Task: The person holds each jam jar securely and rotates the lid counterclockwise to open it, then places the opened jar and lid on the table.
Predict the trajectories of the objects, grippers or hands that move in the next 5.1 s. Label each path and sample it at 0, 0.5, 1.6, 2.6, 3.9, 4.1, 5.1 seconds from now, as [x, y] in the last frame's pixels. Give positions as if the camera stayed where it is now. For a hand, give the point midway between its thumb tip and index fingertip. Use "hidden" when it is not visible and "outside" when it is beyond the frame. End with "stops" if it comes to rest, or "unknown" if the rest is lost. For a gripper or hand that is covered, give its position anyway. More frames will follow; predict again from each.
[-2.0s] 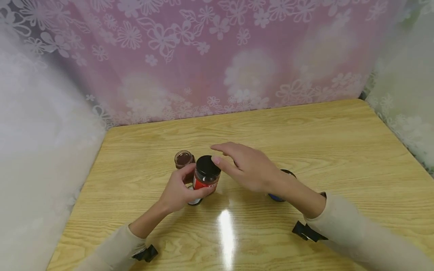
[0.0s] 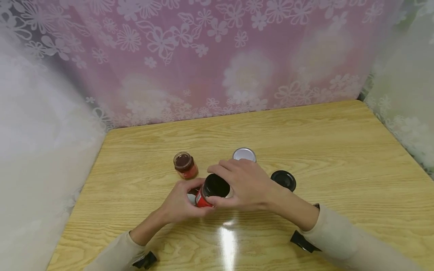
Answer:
red-labeled glass jam jar: [205, 196] [204, 196] [206, 200] [205, 200] [205, 201] [204, 200] [196, 175]
black lid of red-labeled jar: [217, 185] [216, 185] [218, 190] [217, 189] [218, 191] [217, 188] [223, 177]
left hand: [218, 198] [218, 197] [219, 201] [218, 201] [217, 202] [217, 201] [206, 177]
right hand: [213, 184] [213, 186] [216, 192] [216, 192] [216, 193] [215, 190] [222, 178]

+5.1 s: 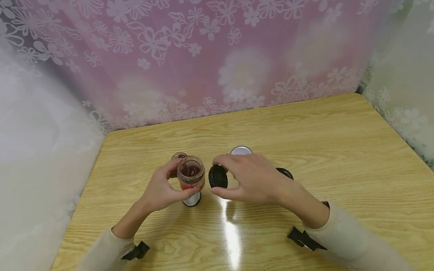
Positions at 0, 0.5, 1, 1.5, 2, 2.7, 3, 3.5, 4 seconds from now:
red-labeled glass jam jar: [191, 175] [184, 157] [182, 144] [185, 133] [192, 133] [199, 141] [202, 142] [207, 143] [209, 145]
black lid of red-labeled jar: [218, 177] [215, 187] [211, 191] stops
left hand: [201, 177] [194, 157] [191, 146] [195, 136] [201, 136] [207, 143] [209, 145] [214, 146] [215, 148]
right hand: [217, 178] [215, 187] [212, 192] stops

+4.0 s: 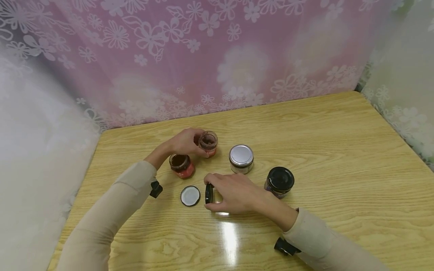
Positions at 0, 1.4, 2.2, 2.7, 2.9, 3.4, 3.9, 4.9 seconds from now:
black lid of red-labeled jar: [209, 193] [209, 192] [209, 191] [211, 191] [213, 191] [214, 191] [217, 192] [218, 193]
left hand: [215, 147] [197, 137] [187, 145] [195, 165] [197, 173] [207, 194] [208, 199] [209, 204]
right hand: [210, 195] [210, 191] [210, 191] [213, 191] [214, 191] [216, 189] [220, 192] [222, 191]

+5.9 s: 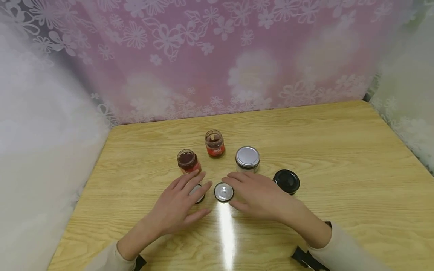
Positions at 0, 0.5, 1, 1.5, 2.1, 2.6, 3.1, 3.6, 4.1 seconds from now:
left hand: [216, 196] [222, 195] [240, 193] [251, 196] [267, 197] [275, 189] [284, 189] [289, 191] [292, 191]
right hand: [230, 191] [254, 174] [274, 173] [283, 178] [286, 181] [285, 182] [286, 182] [289, 182] [295, 181]

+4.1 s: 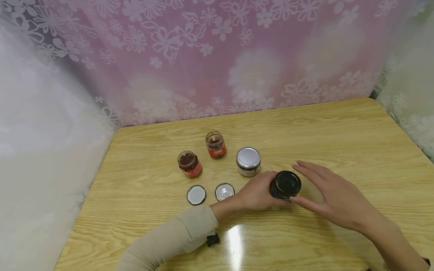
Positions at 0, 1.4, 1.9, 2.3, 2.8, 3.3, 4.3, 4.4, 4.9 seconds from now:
blue-labeled glass jam jar: [284, 187] [282, 187] [277, 187] [276, 190] [276, 195] [281, 204] [284, 190] [286, 188] [292, 180]
black lid of blue-labeled jar: [288, 183] [287, 181] [286, 181] [290, 186] [292, 191] [297, 199] [315, 182] [318, 182] [320, 182]
left hand: [293, 193] [291, 193] [285, 192] [282, 192] [281, 198] [287, 210] [288, 196] [289, 194] [292, 187]
right hand: [296, 182] [311, 183] [310, 178] [295, 181] [288, 190] [291, 199] [313, 181] [314, 181] [317, 183]

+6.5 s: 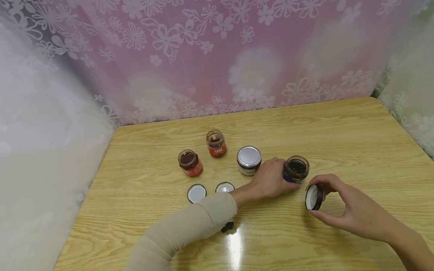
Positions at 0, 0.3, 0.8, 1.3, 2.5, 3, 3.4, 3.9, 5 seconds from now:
blue-labeled glass jam jar: [296, 170] [298, 165] [299, 160] [298, 155] [298, 151] stops
black lid of blue-labeled jar: [314, 197] [313, 195] [306, 197] [300, 192] stops
left hand: [297, 179] [298, 174] [299, 168] [298, 164] [297, 159] [297, 156] [296, 157] [294, 158] [265, 152]
right hand: [314, 198] [313, 194] [306, 197] [302, 193] [301, 193] [302, 192] [301, 192] [303, 191] [299, 174]

